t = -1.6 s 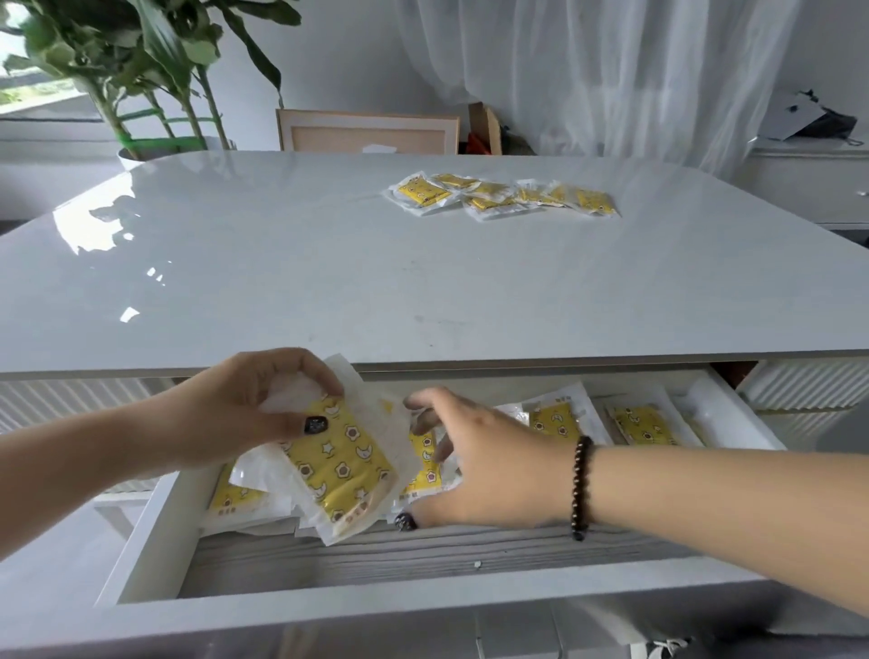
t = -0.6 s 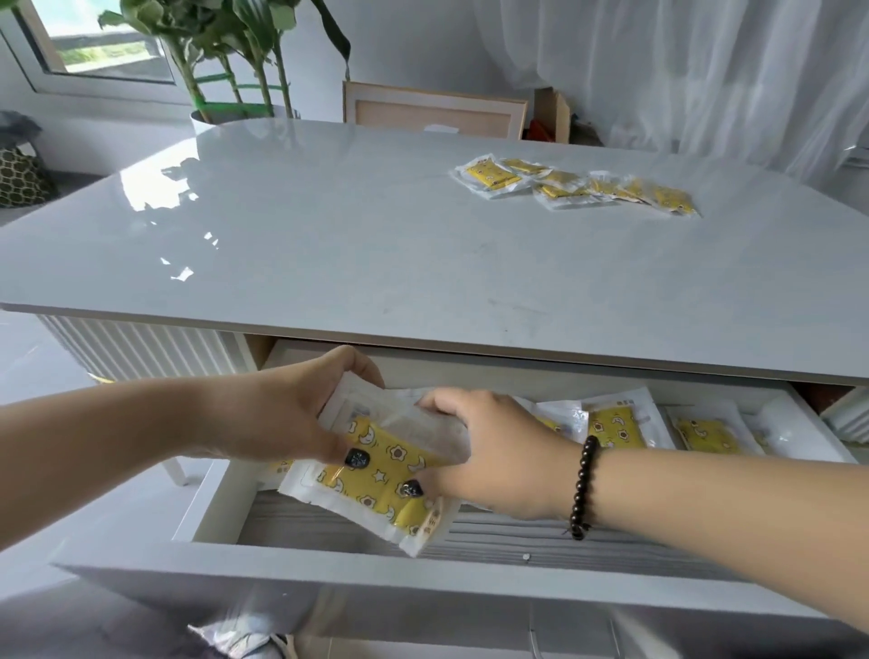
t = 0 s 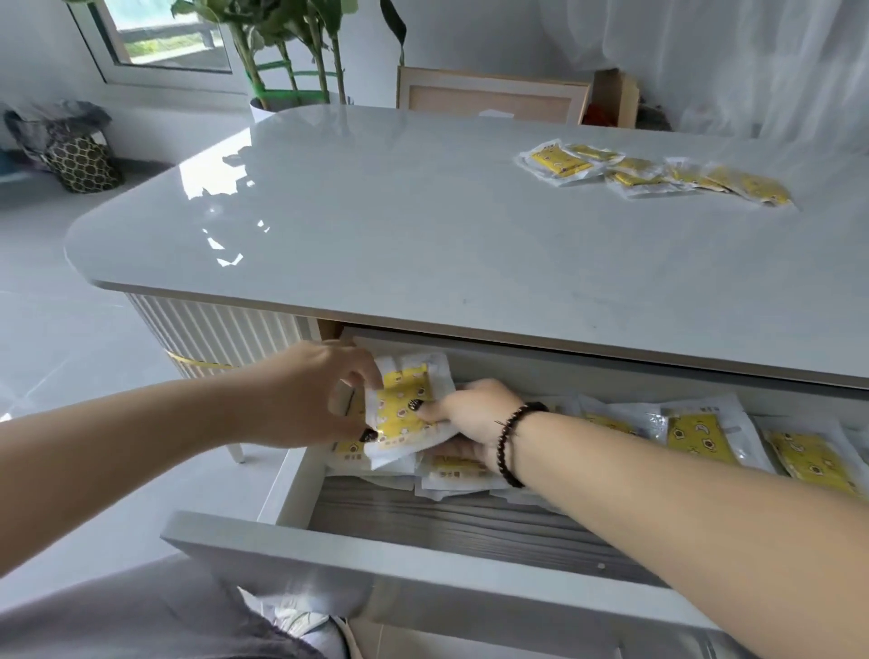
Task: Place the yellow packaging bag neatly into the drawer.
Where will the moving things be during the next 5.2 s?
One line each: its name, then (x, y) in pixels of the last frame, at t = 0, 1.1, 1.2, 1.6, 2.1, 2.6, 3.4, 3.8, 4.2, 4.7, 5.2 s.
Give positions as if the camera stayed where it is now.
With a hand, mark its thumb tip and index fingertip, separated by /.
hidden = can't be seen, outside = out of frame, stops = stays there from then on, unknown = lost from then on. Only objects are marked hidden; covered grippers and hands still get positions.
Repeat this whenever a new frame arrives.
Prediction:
stack of yellow packets: (403, 405) (455, 430) (456, 429) (460, 431) (460, 431) hidden hidden hidden hidden hidden hidden
stack of yellow packets: (558, 160) (558, 160) (558, 160) (558, 160) (558, 160) (557, 156) (576, 185) (551, 172) (541, 166) (537, 172) (545, 178)
left hand: (370, 422)/(389, 381) (378, 447)/(420, 391) (378, 459)/(418, 394) (476, 330)/(478, 336) (508, 183)/(517, 186) (516, 149)/(523, 149) (557, 156)/(546, 164) (537, 175)/(534, 159) (526, 162)/(521, 160) (524, 163)/(507, 133) (526, 174)/(538, 163)
right hand: (399, 422)/(425, 410) (469, 489)/(467, 416) (471, 492)/(468, 416) (581, 414)/(568, 404) (660, 216)/(657, 213) (542, 172)/(569, 145) (613, 185)/(585, 171) (643, 190)/(667, 154) (616, 191)/(630, 159) (620, 185)/(651, 174) (657, 161)/(650, 168)

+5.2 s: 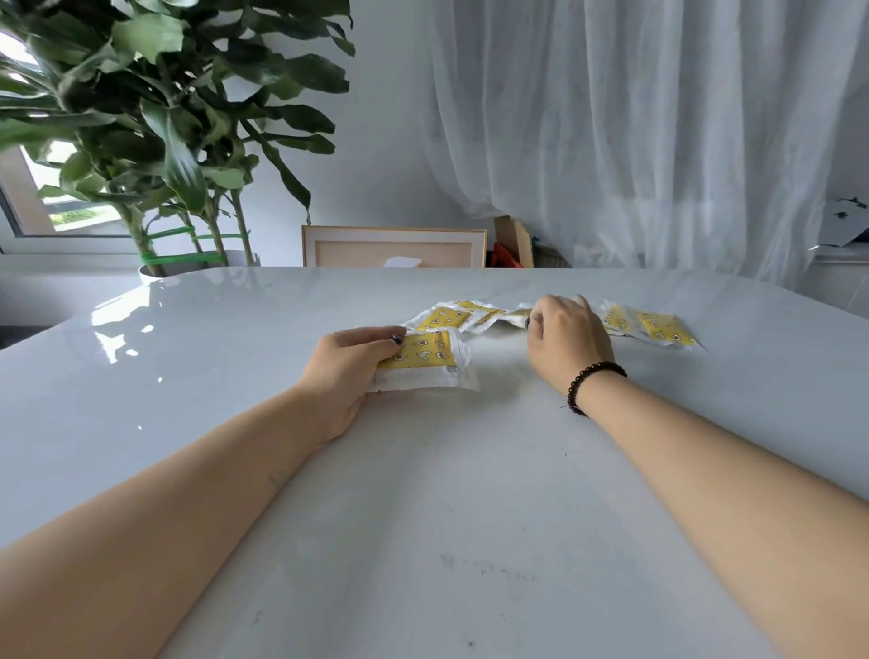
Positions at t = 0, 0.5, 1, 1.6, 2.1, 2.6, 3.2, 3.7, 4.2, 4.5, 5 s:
stack of yellow packets: (418, 353) (392, 353) (424, 358) (358, 325) (360, 322) (371, 320) (389, 321) (389, 323) (423, 343) (430, 356) (430, 347)
stack of yellow packets: (448, 317) (448, 317) (448, 317) (450, 314) (454, 340) (475, 360) (524, 342) (508, 377) (528, 342) (524, 343) (534, 341)
left hand: (396, 351)/(409, 336) (405, 334)/(415, 337) (436, 366)/(441, 332) (336, 325)/(306, 297) (358, 341)/(365, 311) (362, 342)/(371, 313) (379, 341)/(393, 316) (379, 340)/(391, 312) (405, 351)/(385, 258) (416, 363)/(400, 266) (411, 362)/(417, 302)
right hand: (545, 318)/(540, 325) (413, 366)/(409, 369) (450, 350)/(449, 315) (435, 348)/(436, 325) (472, 316)/(508, 331) (472, 370)/(485, 343) (525, 337)/(535, 321) (501, 373)/(525, 359) (528, 350)/(541, 342) (520, 357)/(533, 326) (527, 347)/(540, 319)

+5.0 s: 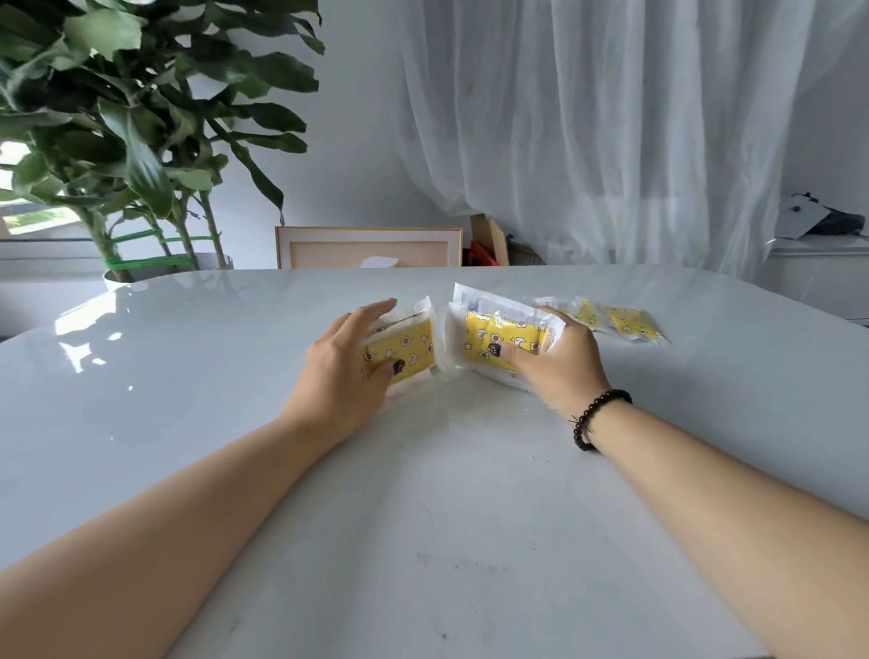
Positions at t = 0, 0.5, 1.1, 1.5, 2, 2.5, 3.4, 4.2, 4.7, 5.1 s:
stack of yellow packets: (403, 349) (373, 339) (348, 638) outside outside outside outside outside outside outside
stack of yellow packets: (502, 341) (557, 351) outside outside hidden outside outside outside stops
left hand: (386, 364)/(390, 305) (357, 350)/(342, 285) (317, 626)/(292, 537) outside outside outside outside outside outside outside
right hand: (499, 346)/(512, 317) (538, 361)/(577, 330) outside outside outside outside outside outside outside outside

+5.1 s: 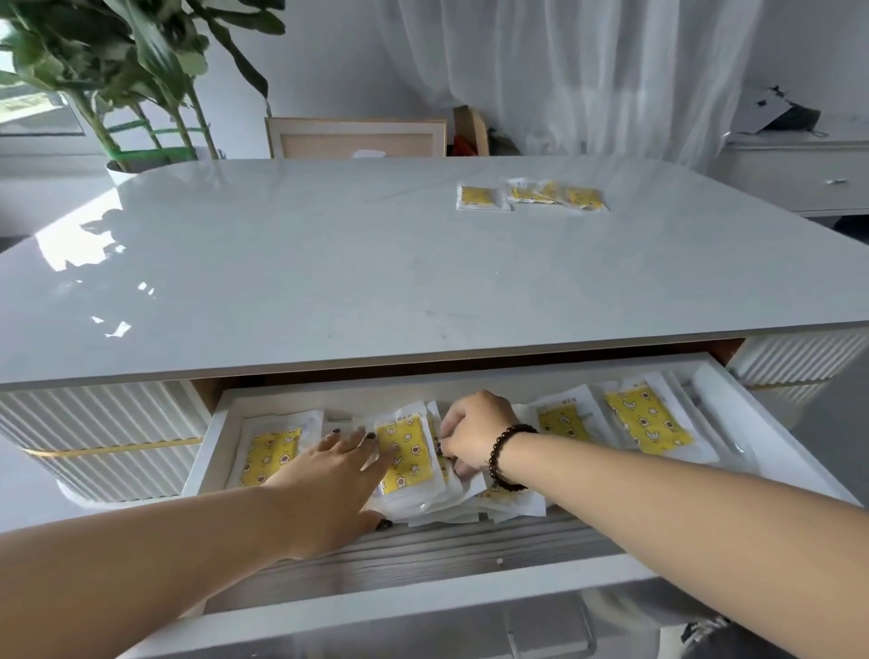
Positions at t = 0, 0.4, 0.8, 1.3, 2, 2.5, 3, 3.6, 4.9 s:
stack of yellow packets: (477, 197) (477, 197) (477, 197) (477, 197) (477, 197) (442, 219) (414, 261) (420, 238) (454, 221)
left hand: (389, 510)/(401, 437) (401, 395)/(402, 399) (368, 264)/(384, 268) (403, 205)/(407, 192) (398, 220)/(413, 208) (394, 218)/(409, 207) (428, 248)/(404, 225) (423, 201)/(406, 199) (419, 231)/(420, 219)
right hand: (453, 448)/(439, 445) (507, 406)/(500, 420) (567, 270)/(563, 278) (499, 198)/(508, 187) (486, 195)/(501, 179) (456, 220)/(461, 201) (442, 241)/(437, 227) (438, 243)/(444, 191) (462, 205)/(468, 199)

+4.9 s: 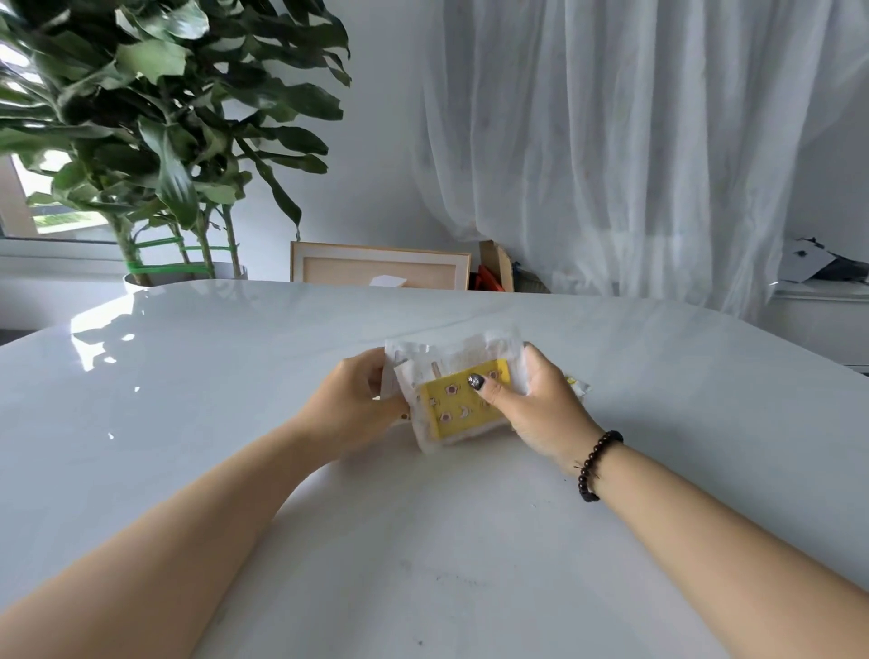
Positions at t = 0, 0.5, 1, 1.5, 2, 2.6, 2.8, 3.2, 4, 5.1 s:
stack of yellow packets: (462, 397) (482, 404) (383, 331) (372, 337) (389, 346) (395, 361) (410, 367) (408, 382) (422, 395) (407, 414)
stack of yellow packets: (573, 386) (573, 386) (531, 373) (528, 381) (554, 373) (546, 410) (529, 407) (503, 403) (472, 408) (528, 414)
left hand: (414, 404)/(418, 387) (420, 409)/(419, 336) (352, 357)/(310, 316) (356, 344)/(357, 333) (373, 358)/(382, 336) (369, 372)/(386, 344) (369, 376)/(391, 355) (400, 390)/(412, 363) (431, 411)/(430, 399) (399, 398)/(412, 389)
right hand: (474, 375)/(484, 364) (462, 373)/(478, 381) (480, 404)/(479, 373) (498, 410)/(534, 364) (556, 368)/(574, 376) (550, 399)/(577, 405) (538, 390)/(570, 400) (502, 399)/(512, 374) (478, 407)/(496, 361) (531, 405)/(546, 394)

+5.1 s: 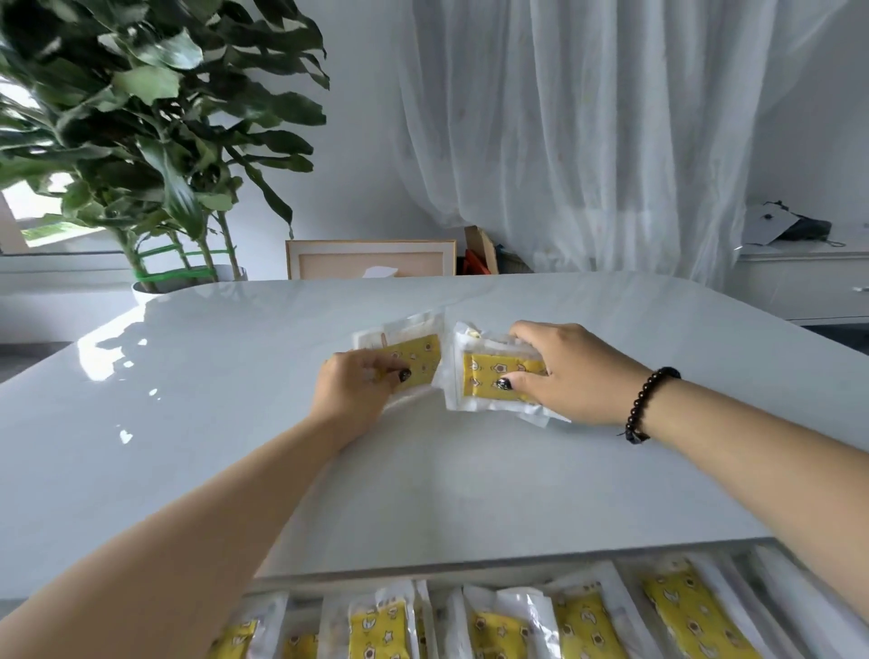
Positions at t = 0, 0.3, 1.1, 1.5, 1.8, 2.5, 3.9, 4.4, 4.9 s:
stack of yellow packets: (407, 360) (409, 369) (427, 581) (430, 573) (402, 556) outside outside outside outside
stack of yellow packets: (502, 376) (626, 513) outside outside outside outside hidden outside outside
white drawer: (502, 625) (502, 625) (502, 625) (502, 625) (502, 625) (502, 625) (502, 625) (502, 625) outside
left hand: (400, 374)/(410, 366) (395, 378)/(401, 372) (406, 609)/(420, 605) (410, 590)/(420, 582) (378, 575)/(386, 565) outside outside outside outside
right hand: (503, 369)/(514, 359) (580, 455)/(585, 433) outside outside (567, 633)/(602, 593) (513, 617)/(518, 633) (524, 641)/(533, 646) outside outside

